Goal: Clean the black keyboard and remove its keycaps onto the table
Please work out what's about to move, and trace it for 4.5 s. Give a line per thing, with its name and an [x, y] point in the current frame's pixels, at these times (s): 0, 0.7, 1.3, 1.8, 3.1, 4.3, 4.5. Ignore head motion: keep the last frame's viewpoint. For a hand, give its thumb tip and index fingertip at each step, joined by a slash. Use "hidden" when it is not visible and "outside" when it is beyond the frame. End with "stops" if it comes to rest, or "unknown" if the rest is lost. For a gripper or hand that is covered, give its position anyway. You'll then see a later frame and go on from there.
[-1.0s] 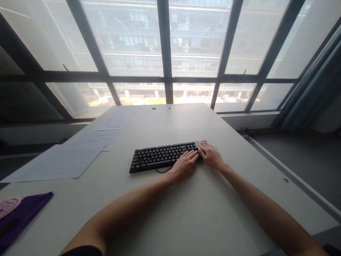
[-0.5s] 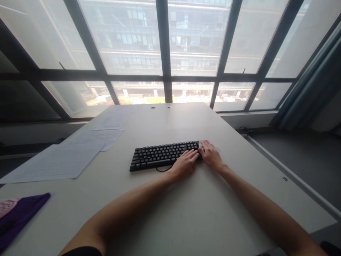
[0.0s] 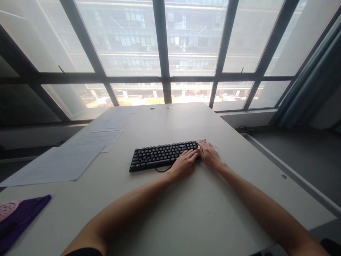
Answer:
white cleaning wipe: [203, 145] [201, 144] [200, 145] [205, 150] [202, 156] [201, 155] [196, 157]
right hand: [197, 149]/[197, 143] [197, 149]/[197, 143] [200, 150]/[200, 143] [213, 154]/[206, 147] [205, 158]/[201, 151] [206, 158]/[200, 153] [202, 159]/[196, 153]

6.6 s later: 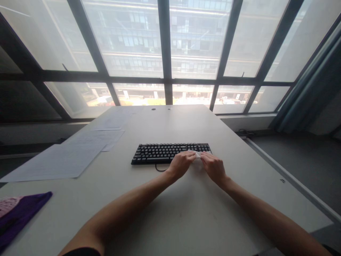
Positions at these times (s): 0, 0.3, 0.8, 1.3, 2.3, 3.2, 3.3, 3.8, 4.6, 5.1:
white cleaning wipe: [198, 156] [178, 156] [179, 156] [175, 156] [176, 156] [177, 153] stops
left hand: [194, 159]/[199, 158] [172, 156]/[175, 156] [172, 161]/[178, 156] [170, 159]/[173, 155] [173, 161]/[175, 155] [173, 160]/[176, 152] [174, 161]/[177, 153] [174, 162]/[178, 154] [172, 163]/[178, 153] [175, 162]/[178, 155]
right hand: [203, 158]/[199, 158] [183, 155]/[182, 157] [180, 161]/[173, 157] [178, 159]/[172, 157] [176, 164]/[176, 155] [176, 162]/[175, 152] [176, 163]/[175, 153] [176, 161]/[175, 154] [181, 162]/[176, 153] [181, 162]/[176, 155]

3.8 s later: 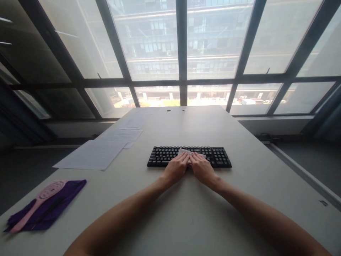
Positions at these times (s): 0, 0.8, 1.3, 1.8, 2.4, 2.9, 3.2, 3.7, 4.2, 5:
white cleaning wipe: [191, 154] [192, 154] [192, 156] [191, 155] [192, 155] [191, 156] [191, 155] [191, 156] [191, 157] [183, 158]
left hand: [188, 164]/[191, 156] [185, 165]/[192, 156] [188, 164]/[192, 158] [186, 164]/[191, 156] [189, 165]/[192, 156] [189, 164]/[192, 156] [188, 164]/[192, 156] [188, 164]/[192, 157] [188, 164]/[191, 157] [178, 164]/[183, 158]
right hand: [190, 163]/[189, 156] [194, 164]/[189, 155] [195, 164]/[189, 157] [194, 164]/[189, 156] [193, 165]/[188, 156] [193, 165]/[188, 156] [193, 164]/[188, 156] [193, 165]/[188, 157] [193, 164]/[188, 157] [182, 168]/[181, 157]

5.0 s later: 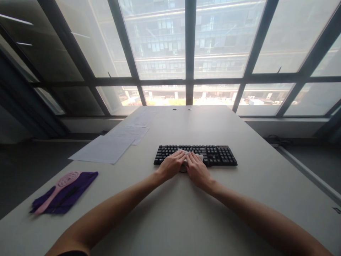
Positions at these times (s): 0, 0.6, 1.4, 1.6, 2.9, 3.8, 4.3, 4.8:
white cleaning wipe: [189, 156] [168, 155] [169, 158] [170, 157] [169, 159] [167, 165] [166, 154] [167, 151]
left hand: [183, 162]/[188, 156] [164, 163]/[169, 154] [165, 163]/[170, 155] [166, 163]/[170, 155] [162, 165]/[169, 160] [158, 158]/[157, 155] [160, 150]/[163, 144] [166, 169]/[169, 150]
right hand: [187, 166]/[186, 155] [165, 165]/[165, 155] [165, 166]/[167, 156] [168, 164]/[170, 156] [171, 165]/[167, 158] [176, 159]/[174, 157] [173, 147]/[170, 145] [163, 159]/[167, 148]

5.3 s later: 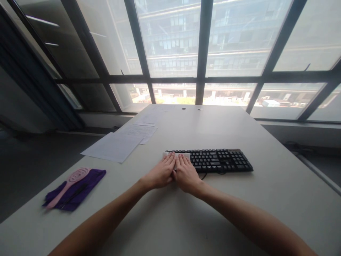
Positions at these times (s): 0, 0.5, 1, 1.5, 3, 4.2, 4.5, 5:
white cleaning wipe: [176, 156] [192, 156] [210, 156] [209, 160] [212, 152] [216, 152] [215, 153] [217, 157]
left hand: [173, 175]/[178, 158] [192, 178]/[196, 157] [213, 181]/[219, 160] [210, 178]/[216, 160] [217, 176]/[215, 153] [221, 177]/[220, 152] [221, 175]/[220, 153] [217, 168]/[222, 157]
right hand: [172, 170]/[176, 157] [190, 168]/[194, 156] [214, 171]/[216, 159] [207, 172]/[212, 159] [215, 159]/[214, 152] [218, 157]/[218, 150] [218, 158]/[218, 151] [220, 164]/[218, 155]

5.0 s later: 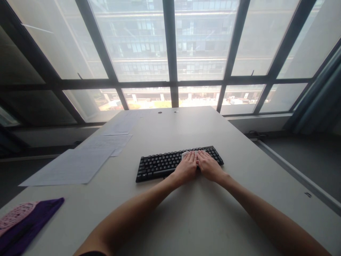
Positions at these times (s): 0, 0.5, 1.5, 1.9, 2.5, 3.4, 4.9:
white cleaning wipe: [194, 155] [195, 152] [181, 161] [157, 170] [155, 168] [196, 160] [239, 141]
left hand: [196, 166]/[199, 154] [200, 169]/[197, 151] [186, 182]/[183, 163] [161, 186]/[159, 168] [160, 186]/[156, 166] [161, 182]/[163, 169] [161, 181]/[166, 171]
right hand: [197, 161]/[196, 153] [196, 156]/[196, 150] [183, 175]/[181, 162] [157, 182]/[158, 166] [158, 182]/[160, 165] [204, 151]/[203, 152] [204, 142]/[203, 138]

